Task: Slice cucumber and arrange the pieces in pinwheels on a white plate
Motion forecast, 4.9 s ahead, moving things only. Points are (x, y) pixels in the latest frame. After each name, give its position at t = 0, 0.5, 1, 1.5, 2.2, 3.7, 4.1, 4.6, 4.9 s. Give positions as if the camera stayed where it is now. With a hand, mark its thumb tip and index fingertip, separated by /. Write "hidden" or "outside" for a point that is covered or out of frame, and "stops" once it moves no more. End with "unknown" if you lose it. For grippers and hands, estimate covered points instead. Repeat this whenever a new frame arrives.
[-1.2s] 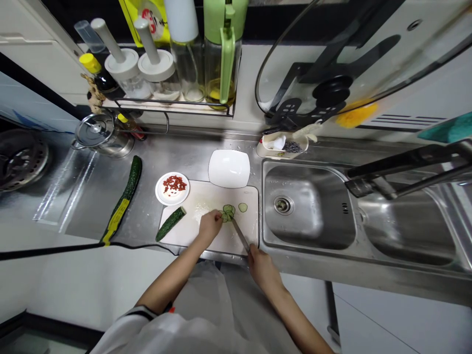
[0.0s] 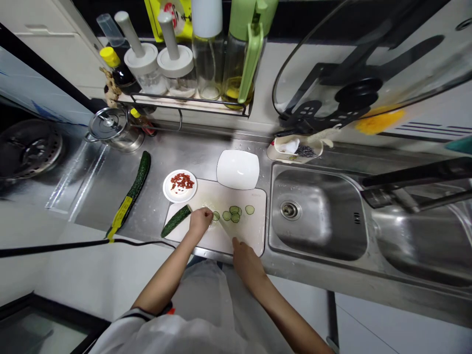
kitchen knife: (228, 229) (232, 236) (233, 237) (233, 237) (233, 236) hidden (236, 238) stops
round cucumber slice: (215, 217) (215, 216) (204, 201) (203, 202) (203, 202) (203, 202) hidden hidden hidden
round cucumber slice: (226, 215) (226, 215) (226, 215) (226, 215) (227, 215) (221, 215) (210, 205) (208, 202) (203, 202)
left hand: (210, 215)/(213, 217) (210, 215)/(213, 216) (201, 201)/(201, 202) (218, 212)/(220, 205) (224, 214)/(227, 214) (217, 213)/(219, 214) (206, 206)/(207, 207) (208, 206)/(210, 203) (230, 216)/(233, 215)
right hand: (240, 251)/(234, 244) (250, 259)/(241, 253) (254, 263)/(244, 258) stops

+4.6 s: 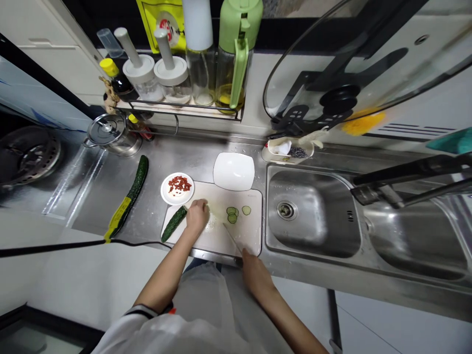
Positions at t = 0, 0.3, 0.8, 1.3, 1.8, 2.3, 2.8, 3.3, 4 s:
round cucumber slice: (232, 218) (232, 218) (233, 218) (232, 217) (219, 216) (219, 217) (219, 217) (207, 207) (201, 203)
left hand: (205, 207)/(207, 204) (227, 217)/(230, 216) (229, 217)/(232, 217) (227, 218)/(231, 218) (213, 215)/(217, 216) (213, 215)/(216, 216) (213, 215)/(216, 216) (203, 207)/(204, 208) (220, 213)/(223, 210)
right hand: (252, 263)/(243, 257) (252, 262)/(243, 257) (252, 263)/(243, 258) (251, 261)/(243, 256) (249, 258)/(241, 253) (244, 252)/(237, 246) (242, 253)/(235, 249) (250, 264)/(241, 259) (249, 262)/(241, 259)

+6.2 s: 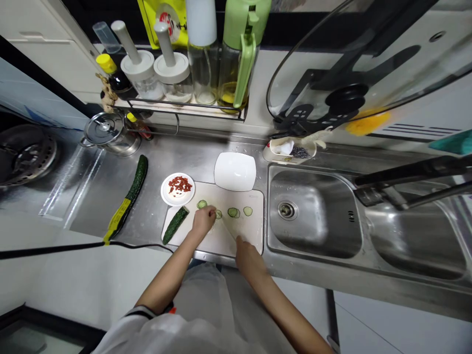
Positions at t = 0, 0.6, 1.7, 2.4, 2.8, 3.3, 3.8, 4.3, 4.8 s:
round cucumber slice: (218, 214) (218, 214) (203, 204) stops
round cucumber slice: (232, 211) (232, 211) (232, 211) (232, 212) (233, 212) (228, 213) (221, 217) stops
left hand: (213, 213)/(217, 211) (212, 213)/(215, 211) (199, 207)/(201, 202) (229, 213)/(233, 208) (229, 213)/(232, 212) (224, 213)/(227, 214) (215, 216)/(218, 216) stops
right hand: (246, 249)/(238, 245) (244, 246)/(237, 241) (253, 262)/(243, 256) (251, 260)/(243, 255) (251, 260)/(243, 253) (252, 261)/(244, 255) (248, 256)/(241, 249) (246, 251)/(238, 245) (244, 255)/(237, 249)

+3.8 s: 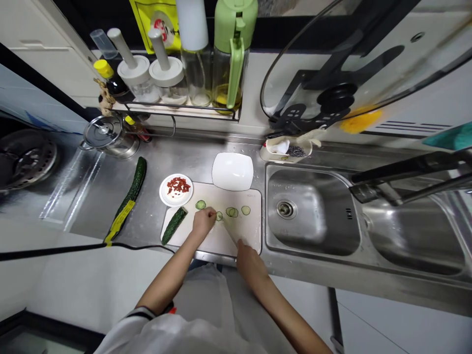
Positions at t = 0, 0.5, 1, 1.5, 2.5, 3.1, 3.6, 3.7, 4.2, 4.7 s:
kitchen knife: (231, 230) (230, 228) (230, 230) (231, 237) (232, 240) (234, 238) (232, 235) (232, 232) (230, 226) (229, 226)
round cucumber slice: (219, 216) (219, 216) (218, 217) (210, 209) (201, 205) stops
round cucumber slice: (231, 211) (231, 211) (231, 211) (231, 211) (231, 211) (231, 211) (223, 213) stops
left hand: (213, 215)/(216, 216) (213, 215)/(216, 215) (213, 215)/(216, 215) (205, 211)/(208, 211) (230, 213)/(230, 211) (230, 213)/(232, 212) (217, 213)/(220, 213) stops
right hand: (247, 254)/(239, 248) (244, 250)/(237, 244) (242, 253)/(236, 248) (250, 263)/(241, 257) (249, 261)/(241, 256) (249, 260)/(242, 257) (251, 260)/(243, 253) (251, 258)/(242, 250) (244, 247)/(237, 234) (243, 246)/(237, 233)

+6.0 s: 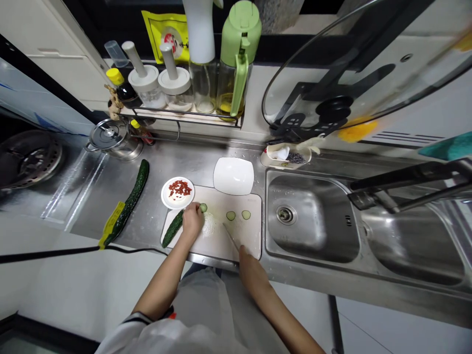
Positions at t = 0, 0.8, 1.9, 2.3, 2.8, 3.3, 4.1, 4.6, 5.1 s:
round cucumber slice: (231, 215) (232, 215) (225, 218) (224, 219) (223, 218) (223, 219) (203, 207) stops
left hand: (198, 210)/(200, 206) (228, 215)/(229, 214) (219, 217)/(222, 219) (217, 217)/(220, 218) (217, 217)/(220, 218) (218, 217)/(220, 219) (198, 209)/(200, 205) (236, 212)/(237, 208) (244, 215)/(243, 214)

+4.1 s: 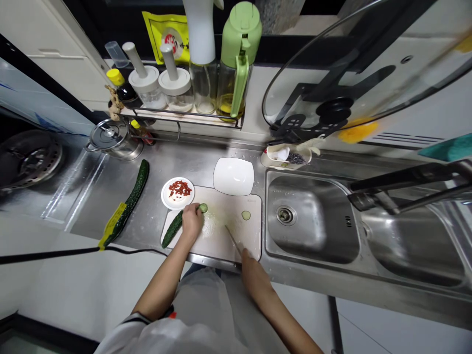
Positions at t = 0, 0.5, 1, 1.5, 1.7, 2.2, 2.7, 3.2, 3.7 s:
kitchen knife: (234, 240) (235, 243) (238, 245) (238, 245) (238, 241) (236, 239) (231, 233) (229, 231) (228, 230)
round cucumber slice: (246, 214) (246, 214) (246, 214) (247, 215) (243, 213) (223, 221) (219, 219) stops
left hand: (198, 210)/(200, 206) (236, 213)/(237, 208) (244, 215)/(243, 214) (245, 215)/(245, 216) (242, 214)/(242, 215) (220, 220)/(222, 219) (214, 218)/(218, 219) stops
right hand: (251, 265)/(243, 255) (250, 262)/(243, 255) (251, 262)/(244, 252) (250, 260)/(243, 251) (252, 263)/(244, 253) (256, 265)/(246, 256) (248, 256)/(240, 245) (243, 252)/(236, 243) (241, 251)/(235, 240)

